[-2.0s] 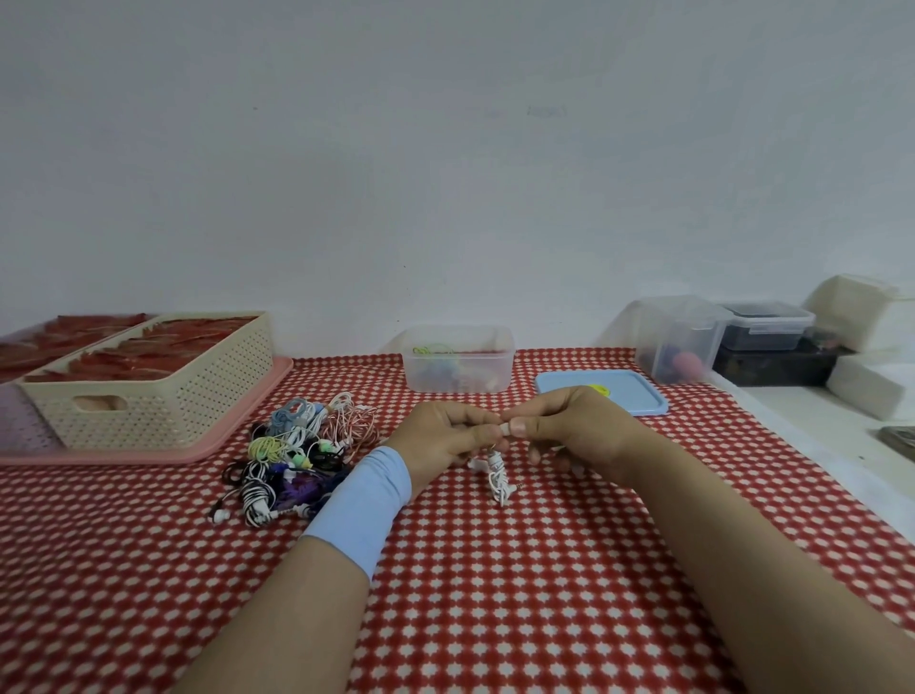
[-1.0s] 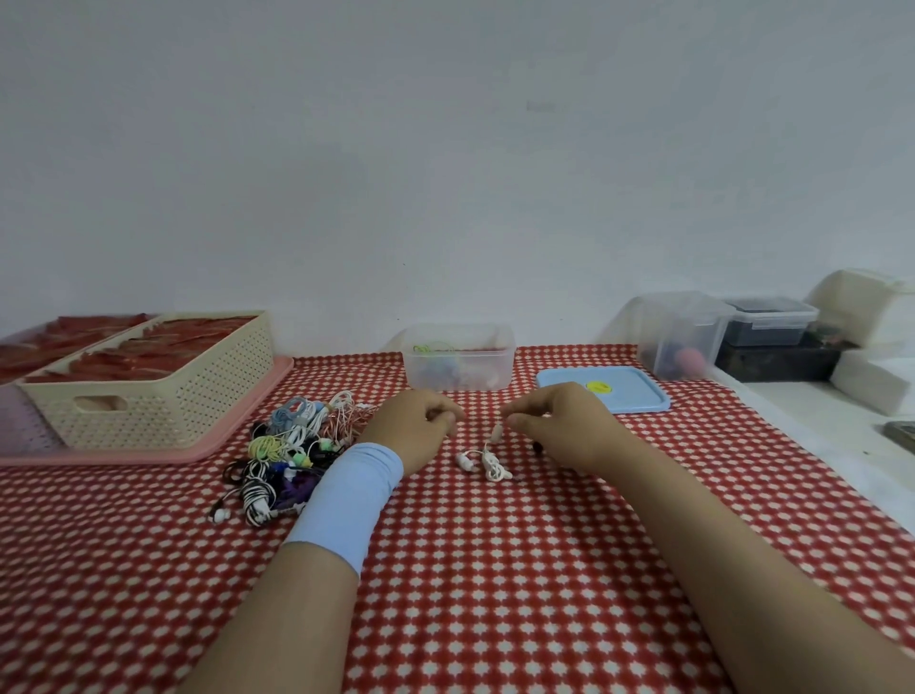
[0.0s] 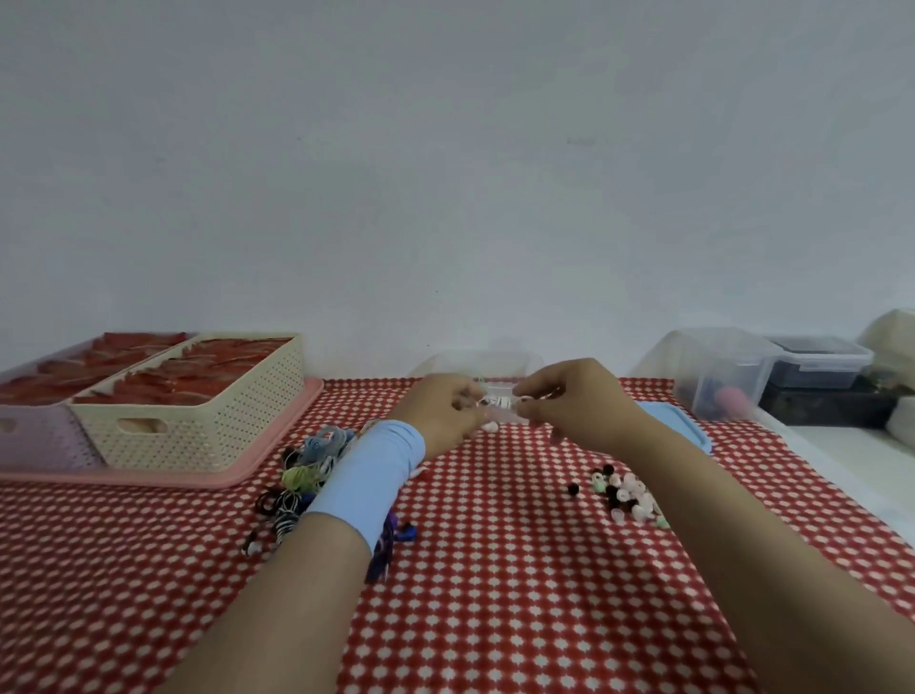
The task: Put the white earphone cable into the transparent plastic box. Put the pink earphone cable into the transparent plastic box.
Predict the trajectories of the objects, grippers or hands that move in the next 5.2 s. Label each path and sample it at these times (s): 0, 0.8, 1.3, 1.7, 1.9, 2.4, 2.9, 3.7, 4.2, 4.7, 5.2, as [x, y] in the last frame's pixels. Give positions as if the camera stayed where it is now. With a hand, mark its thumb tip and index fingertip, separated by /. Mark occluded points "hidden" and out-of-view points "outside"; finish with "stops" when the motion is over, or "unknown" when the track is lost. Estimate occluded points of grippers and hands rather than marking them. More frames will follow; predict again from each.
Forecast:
pink earphone cable: [387, 460] [387, 460] [387, 460] [369, 451] [382, 440] [420, 409] [420, 396] [506, 461] [546, 479] [541, 471] [524, 472]
left hand: [492, 409]/[490, 403] [472, 359]/[483, 354] [389, 418]/[397, 415] [364, 440]/[360, 445] [341, 426]/[369, 413] [412, 415]/[410, 411] [392, 453]/[394, 432] [471, 458]/[466, 452] [547, 476]/[552, 468] [541, 461]/[545, 450] [533, 443]/[541, 429]
right hand: [519, 404]/[518, 398] [520, 354]/[511, 349] [408, 456]/[395, 453] [380, 470]/[393, 453] [398, 453]/[401, 415] [429, 397]/[421, 382] [426, 399]/[419, 391] [558, 418]/[545, 389] [602, 443]/[584, 447] [609, 481]/[593, 474] [563, 415]/[568, 446]

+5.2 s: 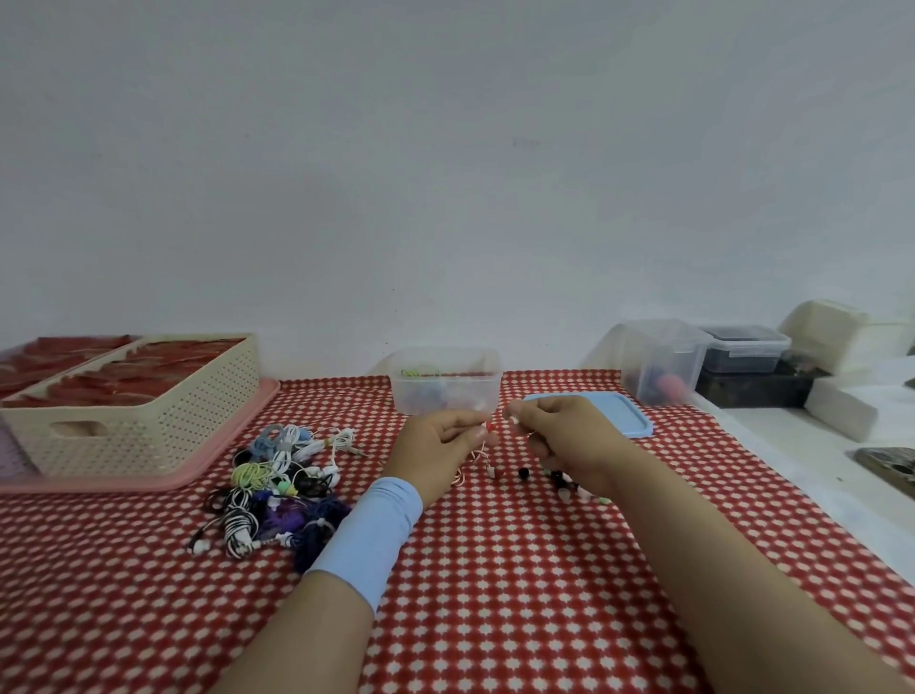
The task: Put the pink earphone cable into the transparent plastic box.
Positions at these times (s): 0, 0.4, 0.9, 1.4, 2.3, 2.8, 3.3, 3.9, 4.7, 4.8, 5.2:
pink earphone cable: [476, 456] [475, 458] [468, 471] [465, 472] [464, 477] [461, 469] [462, 472] [462, 474] [464, 482] stops
small pale ear tip: [513, 421] [495, 424] [492, 425] [493, 424] [496, 433] [482, 419] [487, 414] [490, 422] [497, 435] stops
left hand: [483, 428]/[491, 415] [482, 428]/[488, 413] [486, 425]/[495, 423] [486, 425]/[496, 425] [487, 425]/[493, 429] [477, 414]/[485, 415] [478, 418]/[488, 420] [481, 424]/[494, 421] [487, 437]/[500, 435] stops
right hand: [511, 400]/[516, 429] [499, 419]/[487, 424] [496, 421]/[482, 425] [494, 422]/[486, 426] [494, 424]/[492, 428] [486, 416]/[489, 432] [491, 412]/[484, 424] [495, 424]/[485, 426] [499, 435]/[482, 437] stops

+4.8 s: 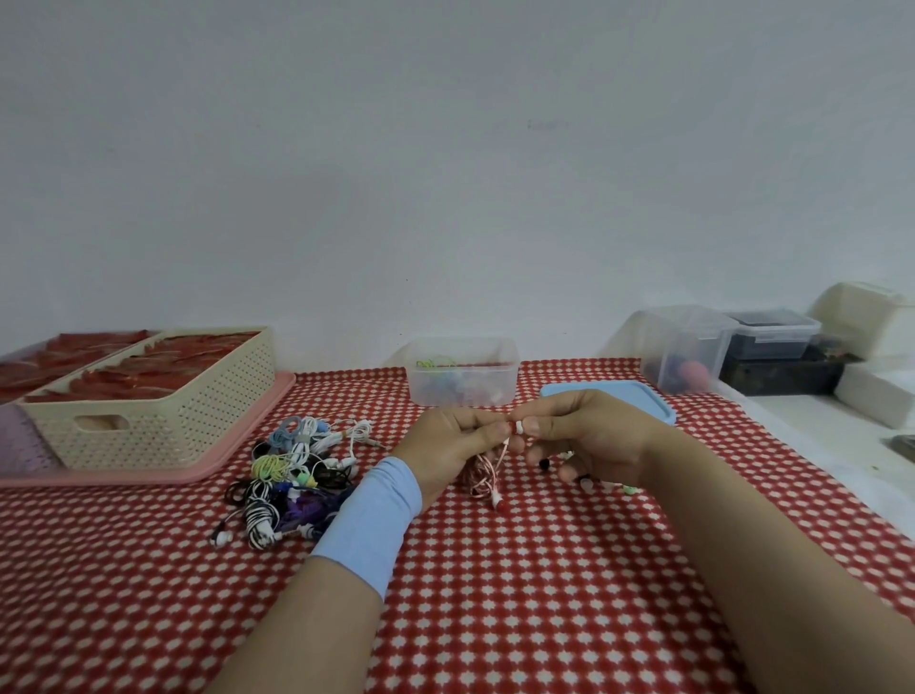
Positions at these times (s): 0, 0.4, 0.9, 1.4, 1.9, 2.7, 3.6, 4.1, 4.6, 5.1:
left hand: [507, 428]/[520, 426] [504, 430]/[516, 428] [501, 414]/[510, 422] [507, 434]/[513, 436] [506, 420]/[516, 422] [504, 418]/[512, 419] [513, 442]/[518, 438] [511, 435]/[520, 438] [505, 423]/[505, 412] [503, 427]/[509, 425]
right hand: [520, 428]/[501, 429] [515, 426]/[501, 427] [514, 416]/[506, 413] [514, 431]/[504, 432] [516, 420]/[509, 413] [513, 418]/[505, 412] [520, 449]/[508, 447] [517, 437]/[507, 434] [515, 421]/[508, 412] [523, 423]/[505, 420]

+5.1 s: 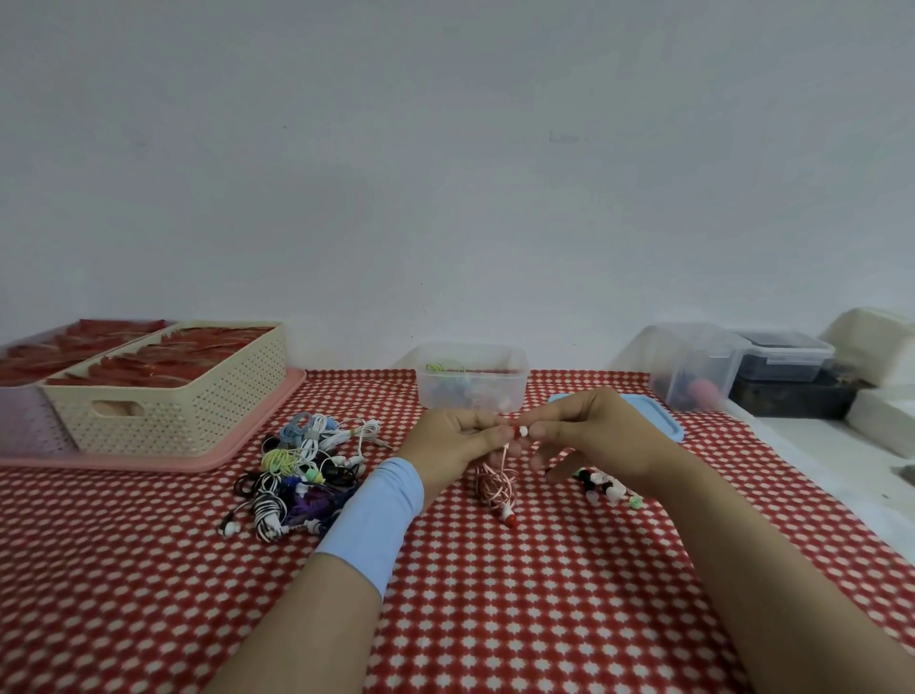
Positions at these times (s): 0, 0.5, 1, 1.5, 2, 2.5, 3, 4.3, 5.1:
small pale ear tip: [523, 431] [524, 453] [520, 434] [524, 436] [523, 439] [521, 442] hidden [552, 484] [552, 484]
left hand: [512, 434]/[517, 433] [519, 452]/[522, 448] [507, 438]/[510, 437] [510, 438]/[514, 430] [511, 440]/[517, 437] [513, 444]/[516, 443] [512, 435]/[513, 428] [511, 423]/[522, 416] [505, 422]/[517, 417]
right hand: [532, 431]/[514, 428] [528, 455]/[520, 452] [526, 437]/[513, 426] [529, 438]/[520, 421] [528, 439]/[516, 438] [524, 444]/[515, 445] [527, 425]/[522, 423] [590, 472]/[579, 469] [534, 419]/[525, 425]

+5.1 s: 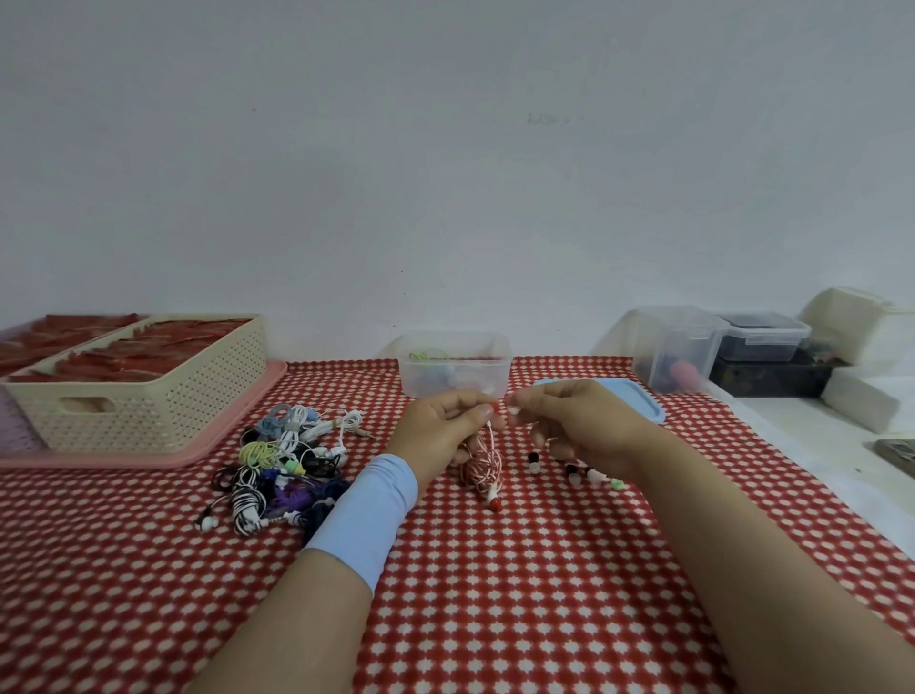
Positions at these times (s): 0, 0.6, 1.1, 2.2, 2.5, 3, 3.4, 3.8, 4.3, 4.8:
small pale ear tip: [513, 411] [506, 404] [503, 406] [496, 406] [497, 411] [502, 426] [500, 413] [499, 414] [498, 407] [496, 407]
left hand: [486, 408]/[499, 402] [489, 406]/[501, 402] [491, 406]/[505, 405] [491, 408]/[501, 416] [490, 409]/[502, 416] [498, 428]/[510, 433] [494, 413]/[505, 413] [492, 416]/[496, 413] [488, 410]/[500, 416] [491, 411]/[497, 409]
right hand: [516, 404]/[507, 410] [509, 405]/[498, 407] [509, 405]/[488, 405] [502, 405]/[494, 401] [505, 408]/[491, 409] [502, 426]/[494, 430] [504, 411]/[494, 409] [503, 411]/[495, 408] [496, 402]/[485, 415] [501, 410]/[493, 411]

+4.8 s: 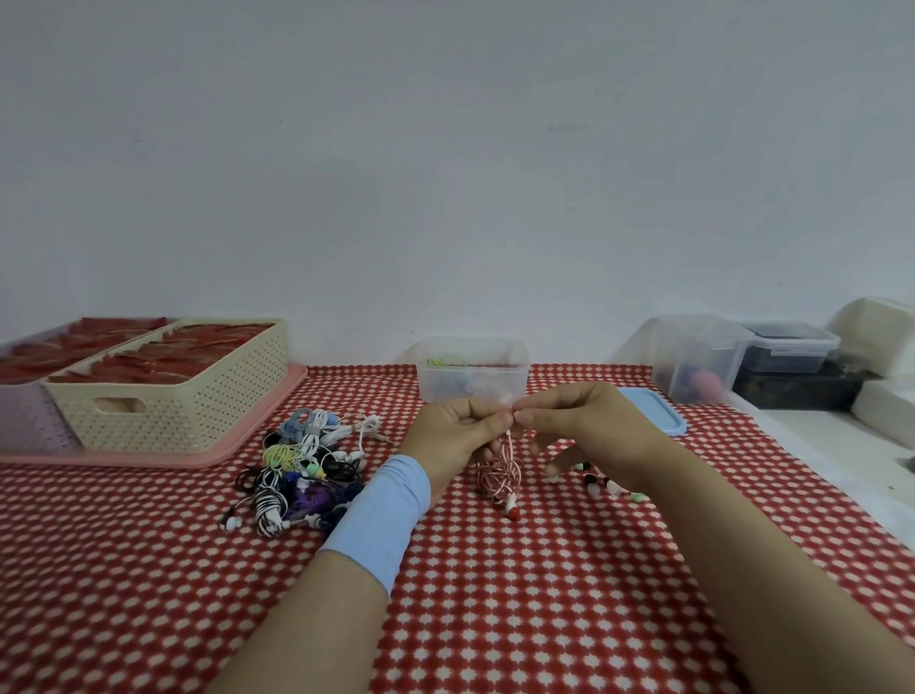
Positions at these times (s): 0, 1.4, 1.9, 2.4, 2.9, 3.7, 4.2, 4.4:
small pale ear tip: hidden hidden hidden [521, 458] [516, 443] [510, 420] [499, 426] [499, 425]
small pale ear tip: [515, 415] [520, 424] [494, 418] hidden hidden [451, 494] stops
left hand: [509, 419]/[516, 417] [516, 428]/[521, 429] [489, 421]/[494, 410] [473, 446]/[468, 432] [494, 484]/[506, 474] [496, 428]/[509, 415] [490, 427]/[501, 423] [489, 427]/[502, 428]
right hand: [520, 418]/[512, 419] [521, 423]/[511, 422] [543, 486]/[539, 478] [518, 443]/[517, 451] [517, 463]/[510, 464] [514, 412]/[503, 416] [503, 421]/[495, 425] [501, 421]/[491, 425]

